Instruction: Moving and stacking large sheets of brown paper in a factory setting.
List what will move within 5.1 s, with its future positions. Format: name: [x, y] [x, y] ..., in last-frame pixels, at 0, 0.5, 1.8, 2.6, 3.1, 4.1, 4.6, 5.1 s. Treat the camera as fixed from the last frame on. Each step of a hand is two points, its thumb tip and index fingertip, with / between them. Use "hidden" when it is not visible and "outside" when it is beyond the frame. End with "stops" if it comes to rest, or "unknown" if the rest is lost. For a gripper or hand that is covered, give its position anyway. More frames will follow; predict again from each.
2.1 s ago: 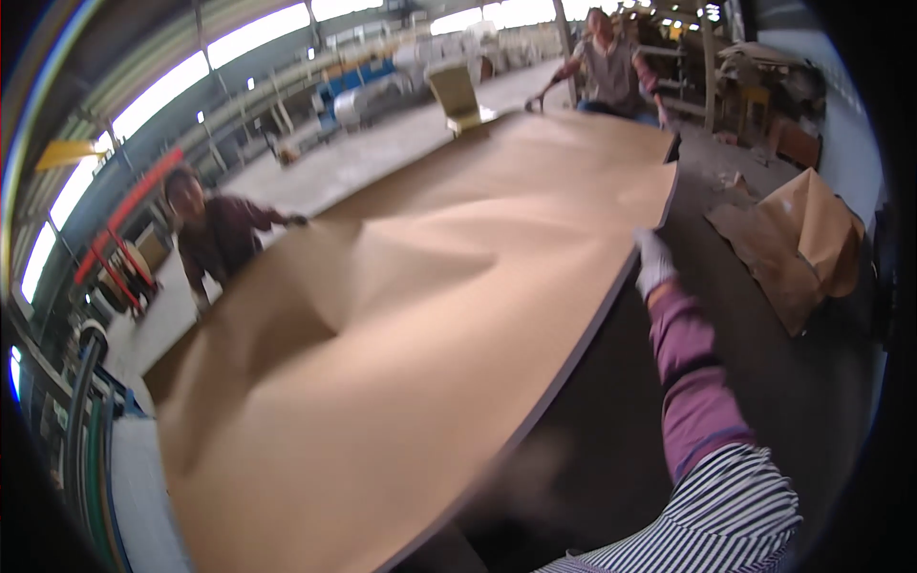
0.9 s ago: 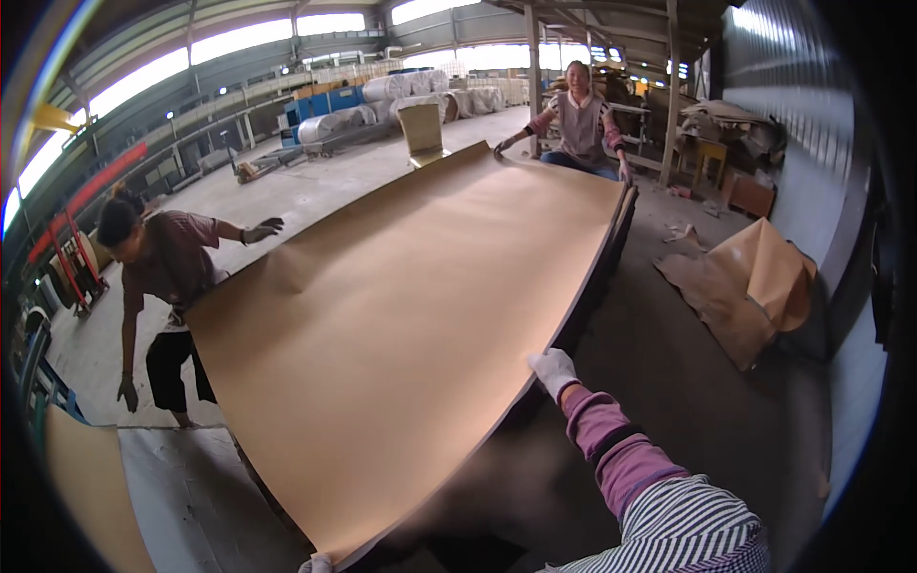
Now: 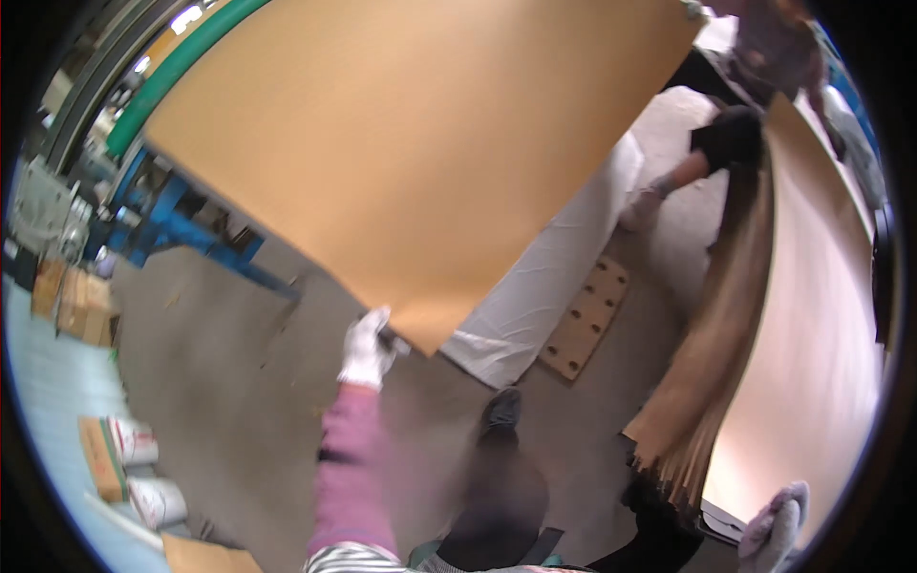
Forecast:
right hand: [757, 506]/[754, 499] [736, 551]/[756, 521] unknown

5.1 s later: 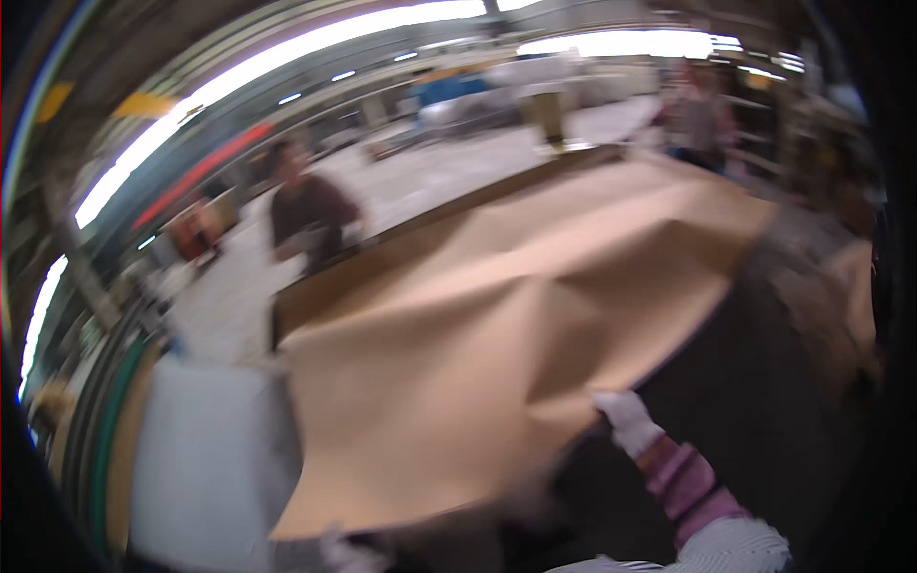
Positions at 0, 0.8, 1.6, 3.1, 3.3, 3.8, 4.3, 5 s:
large brown paper sheet: [502, 329] [489, 312] [544, 270] stops
large brown paper sheet: [126, 444] [126, 444] [163, 506] [187, 496] [225, 472] [274, 467] [285, 463] [319, 403]
left hand: [332, 525]/[348, 519] [406, 489]/[380, 481] outside [314, 553]/[334, 540] [239, 564]/[254, 547] [296, 553]/[310, 551] [366, 534]/[382, 531] [211, 560]/[221, 554]
right hand: [591, 396]/[585, 393] [623, 347]/[622, 352] [433, 416]/[431, 418] [403, 513]/[399, 507] [452, 499]/[446, 500] [560, 435]/[554, 436] [420, 508]/[418, 525] [465, 472]/[467, 490]

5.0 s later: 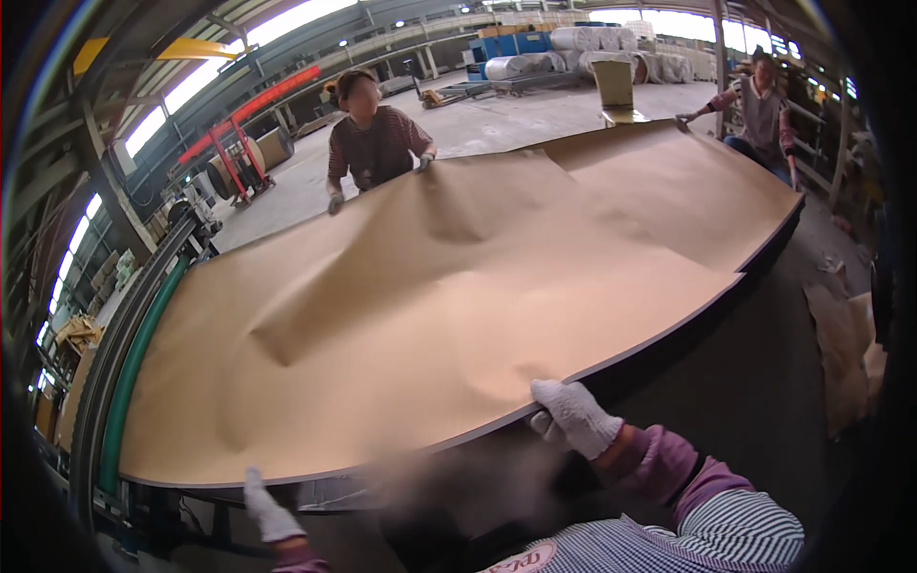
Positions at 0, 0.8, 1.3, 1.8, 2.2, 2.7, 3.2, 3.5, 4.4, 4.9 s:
large brown paper sheet: [423, 301] [463, 272] [511, 257] [536, 276] [528, 279] [529, 266] [530, 260] [634, 212] stops
large brown paper sheet: hidden hidden hidden [159, 369] [159, 369] [159, 369] [159, 369] [208, 394] [242, 332] [275, 350]
left hand: [252, 472]/[262, 467] [213, 465]/[216, 464] [231, 459]/[236, 460] [404, 462]/[405, 455] [394, 468]/[397, 462] [438, 424]/[426, 425] [342, 472]/[339, 485] [283, 515]/[286, 522] [288, 422]/[308, 419] [381, 447]/[398, 442]
right hand: [534, 386]/[532, 404] [639, 252]/[645, 273] [651, 267]/[654, 287] [620, 357]/[620, 350] [665, 321]/[663, 321] [687, 302]/[690, 308] [658, 274]/[658, 279] [476, 357]/[471, 357] [446, 454]/[434, 424] [446, 419]/[442, 410]

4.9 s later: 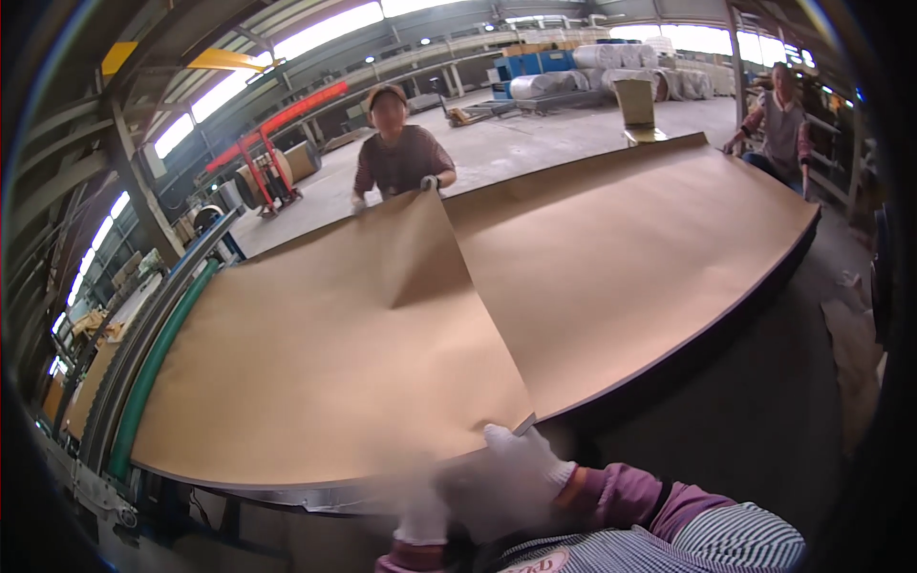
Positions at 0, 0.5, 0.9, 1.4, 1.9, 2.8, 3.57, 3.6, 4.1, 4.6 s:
large brown paper sheet: [330, 351] [402, 337] [459, 308] [411, 350] [412, 342] [438, 335] [517, 316] [527, 309] [589, 284] [582, 278]
left hand: [420, 458]/[437, 453] [358, 467]/[367, 466] [447, 452]/[462, 461] [316, 468]/[328, 466] [351, 461]/[370, 458] [237, 444]/[246, 441] [332, 459]/[345, 454] [341, 461]/[352, 457] [396, 434]/[402, 428] [454, 432]/[434, 430]
right hand: [491, 431]/[486, 422] [599, 389]/[593, 399] [531, 425]/[522, 448] [590, 403]/[589, 421] [476, 432]/[471, 454] [494, 398]/[491, 424] [715, 285]/[705, 293] [721, 284]/[705, 291] [703, 320]/[700, 325] [713, 325]/[721, 335]

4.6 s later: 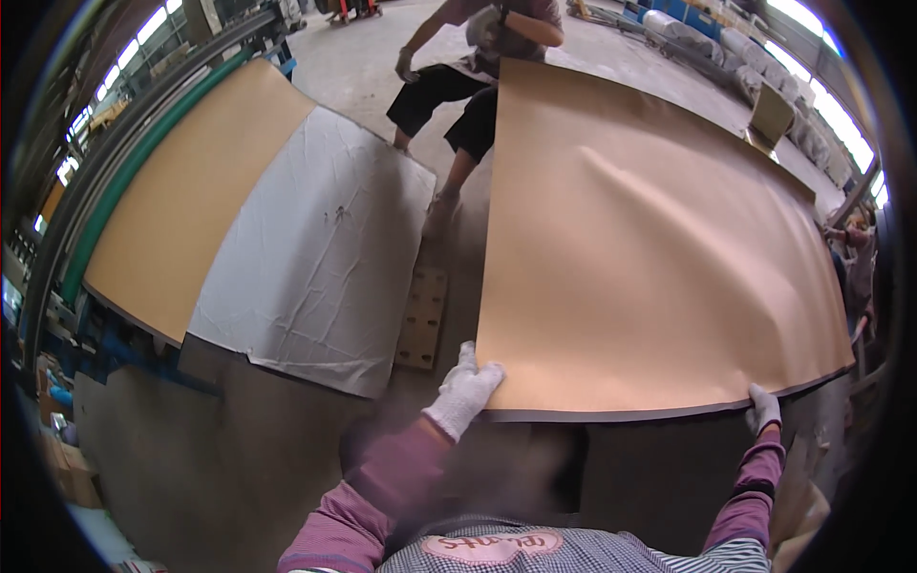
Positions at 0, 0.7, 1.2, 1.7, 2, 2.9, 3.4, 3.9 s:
large brown paper sheet: [193, 193] [191, 255] [181, 201] [260, 190] [342, 250] [288, 287] [230, 241] [214, 241]
left hand: [498, 368]/[465, 346] [223, 366]/[226, 370] [172, 319]/[178, 337] [247, 378]/[261, 415] [449, 453]/[467, 460] [342, 412]/[349, 403] [273, 356]/[295, 343] [367, 380]/[385, 367]
right hand: [754, 388]/[754, 401] [534, 366]/[544, 350] [541, 464]/[540, 439] [567, 465]/[577, 430] [448, 472]/[463, 425] [699, 445]/[691, 425] [607, 383]/[599, 395] [594, 423]/[572, 419]

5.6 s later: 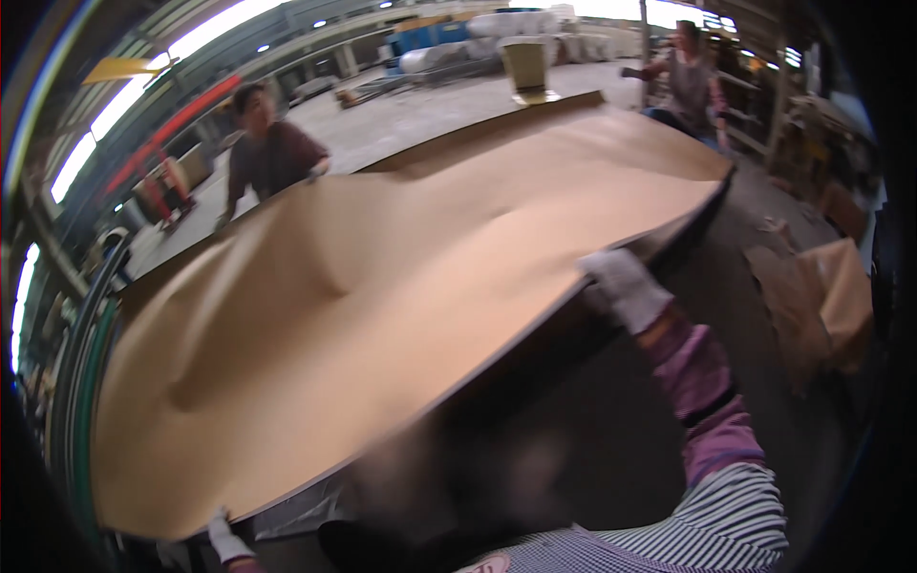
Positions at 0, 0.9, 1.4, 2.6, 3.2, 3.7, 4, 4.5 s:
large brown paper sheet: [387, 308] [410, 305] [456, 268] [484, 248] stops
large brown paper sheet: hidden [111, 423] [111, 423] [205, 458] [158, 363] [182, 388] [197, 401] [227, 371]
left hand: [225, 483]/[231, 476] [291, 480]/[297, 480] [317, 466]/[330, 464] [252, 546]/[262, 549] [103, 449]/[117, 464] [244, 487]/[248, 488] [294, 486]/[309, 485] [209, 503]/[222, 495]
right hand: [590, 271]/[587, 264] [563, 300]/[555, 307] [619, 282]/[620, 286] [299, 430]/[291, 419] [281, 512]/[290, 498] [289, 522]/[291, 506] [317, 471]/[315, 482] [407, 430]/[409, 444]

